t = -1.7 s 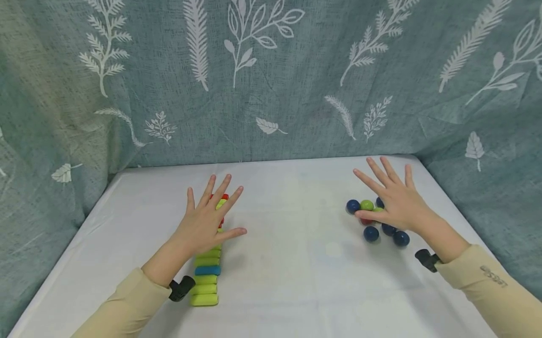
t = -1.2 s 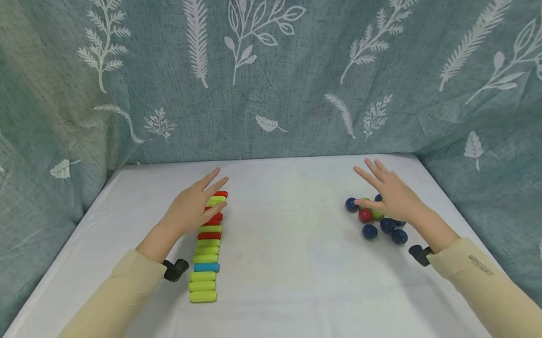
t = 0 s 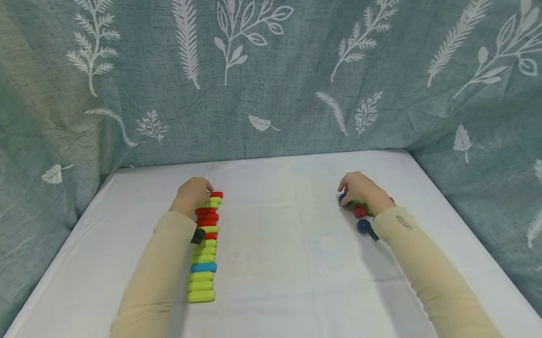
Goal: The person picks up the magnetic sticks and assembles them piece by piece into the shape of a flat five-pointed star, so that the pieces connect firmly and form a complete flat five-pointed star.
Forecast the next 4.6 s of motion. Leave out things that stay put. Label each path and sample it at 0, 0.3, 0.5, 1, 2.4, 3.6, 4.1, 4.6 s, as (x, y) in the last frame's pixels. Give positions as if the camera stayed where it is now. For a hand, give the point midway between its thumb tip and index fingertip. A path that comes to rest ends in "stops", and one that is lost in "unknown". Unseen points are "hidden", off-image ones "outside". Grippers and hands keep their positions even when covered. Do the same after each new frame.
red magnetic stick: (215, 194) (216, 193) (217, 193) (234, 195) (278, 207) (286, 219) stops
blue magnetic ball: (344, 199) (341, 199) (336, 199) (315, 198) (290, 203) stops
left hand: (203, 192) (203, 192) (205, 191) (221, 193) (263, 208) (218, 193) (202, 196) (206, 197)
right hand: (328, 196) (325, 196) (321, 195) (302, 194) (280, 200) stops

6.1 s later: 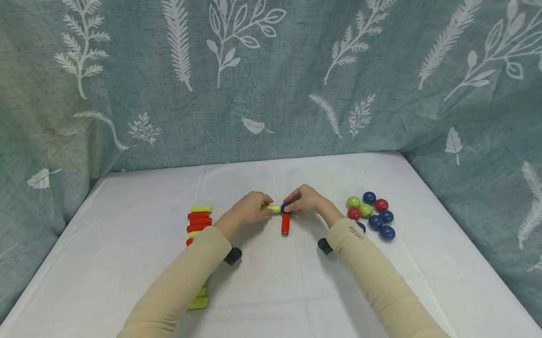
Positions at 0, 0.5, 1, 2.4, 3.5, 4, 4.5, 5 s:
blue magnetic ball: (286, 208) (286, 208) (273, 211) (269, 213) stops
lime green magnetic stick: (273, 209) (274, 211) (266, 219) (268, 231) stops
red magnetic ball: (381, 206) (381, 206) (381, 206) (381, 206) (382, 197) (349, 190) (309, 203) (301, 211)
right hand: (274, 205) (274, 204) (288, 190) (364, 195) (365, 194) (333, 187) (296, 200) (287, 209)

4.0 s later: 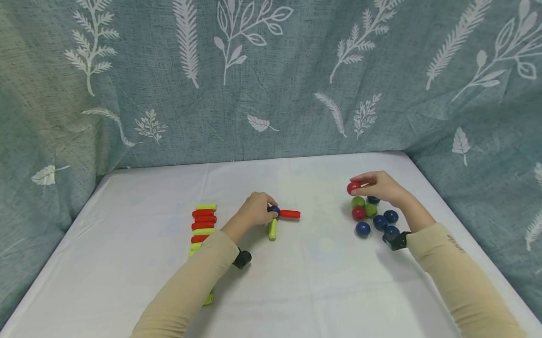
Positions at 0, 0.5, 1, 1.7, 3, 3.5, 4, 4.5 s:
red magnetic stick: (290, 214) (290, 212) (290, 212) (288, 212) (267, 222) (268, 227) stops
blue magnetic ball: (274, 211) (273, 212) (273, 212) (273, 215) (271, 241) stops
lime green magnetic stick: (273, 229) (275, 229) (275, 229) (276, 233) (291, 237) stops
red magnetic ball: (354, 189) (314, 202) (306, 209) (304, 208) (266, 209) stops
lime green magnetic stick: (206, 207) (206, 207) (206, 207) (206, 207) (206, 207) (206, 207) (208, 205) (253, 195)
left hand: (267, 209) (267, 209) (266, 209) (265, 213) (260, 232) (204, 198) (197, 203) (240, 194)
right hand: (338, 186) (301, 198) (292, 207) (292, 205) (284, 234) (287, 236) unknown

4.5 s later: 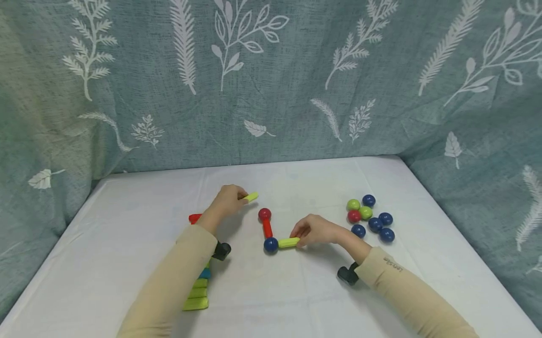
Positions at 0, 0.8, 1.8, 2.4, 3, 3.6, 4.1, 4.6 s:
lime green magnetic stick: (250, 198) (271, 205) (273, 205) (273, 206) (272, 205) (274, 209) stops
blue magnetic ball: (368, 201) (368, 201) (368, 201) (368, 201) (367, 201) (352, 187) (304, 195) (283, 198)
left hand: (238, 198) (260, 207) (258, 212) stops
right hand: (284, 241) (283, 242) (300, 221) (348, 182) (351, 198) (337, 185) (291, 192) (272, 195)

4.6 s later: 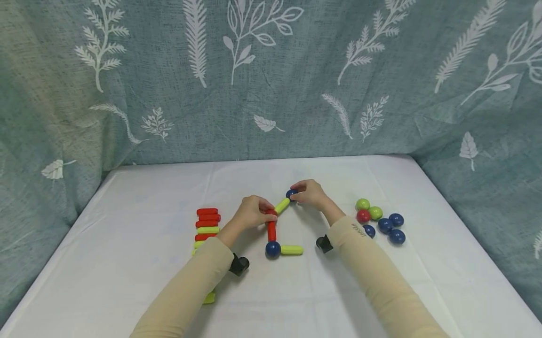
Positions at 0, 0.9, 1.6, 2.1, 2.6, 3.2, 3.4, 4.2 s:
red magnetic stick: (272, 231) (278, 235) (296, 240) stops
blue magnetic ball: (273, 250) (288, 251) (315, 241) stops
lime green magnetic stick: (292, 250) (304, 244) (318, 229) (314, 223) stops
red magnetic ball: (271, 215) (270, 218) (280, 239) stops
lime green magnetic stick: (282, 206) (279, 208) (276, 221) stops
blue magnetic ball: (291, 195) (288, 198) (273, 207) stops
red magnetic stick: (207, 211) (207, 211) (207, 211) (207, 211) (209, 211) (216, 200) (236, 192) (278, 197)
left hand: (265, 212) (264, 217) (272, 232) (267, 235) (199, 210) (203, 201) (222, 194) (263, 200)
right hand: (280, 192) (291, 195) (298, 238) stops

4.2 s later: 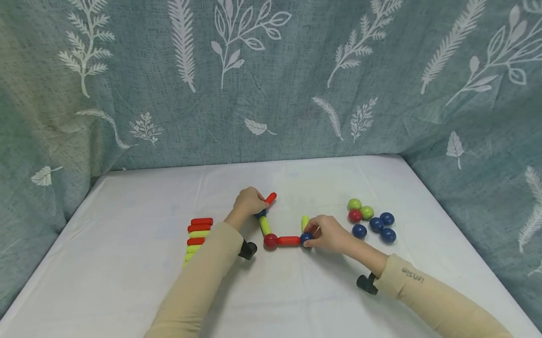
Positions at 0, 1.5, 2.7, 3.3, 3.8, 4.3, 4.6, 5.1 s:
blue magnetic ball: (387, 219) (387, 219) (384, 209) (316, 188) (284, 193) (285, 198) stops
right hand: (293, 238) (361, 202) (368, 205) (304, 187) (273, 191) (274, 196) (279, 195) (295, 224)

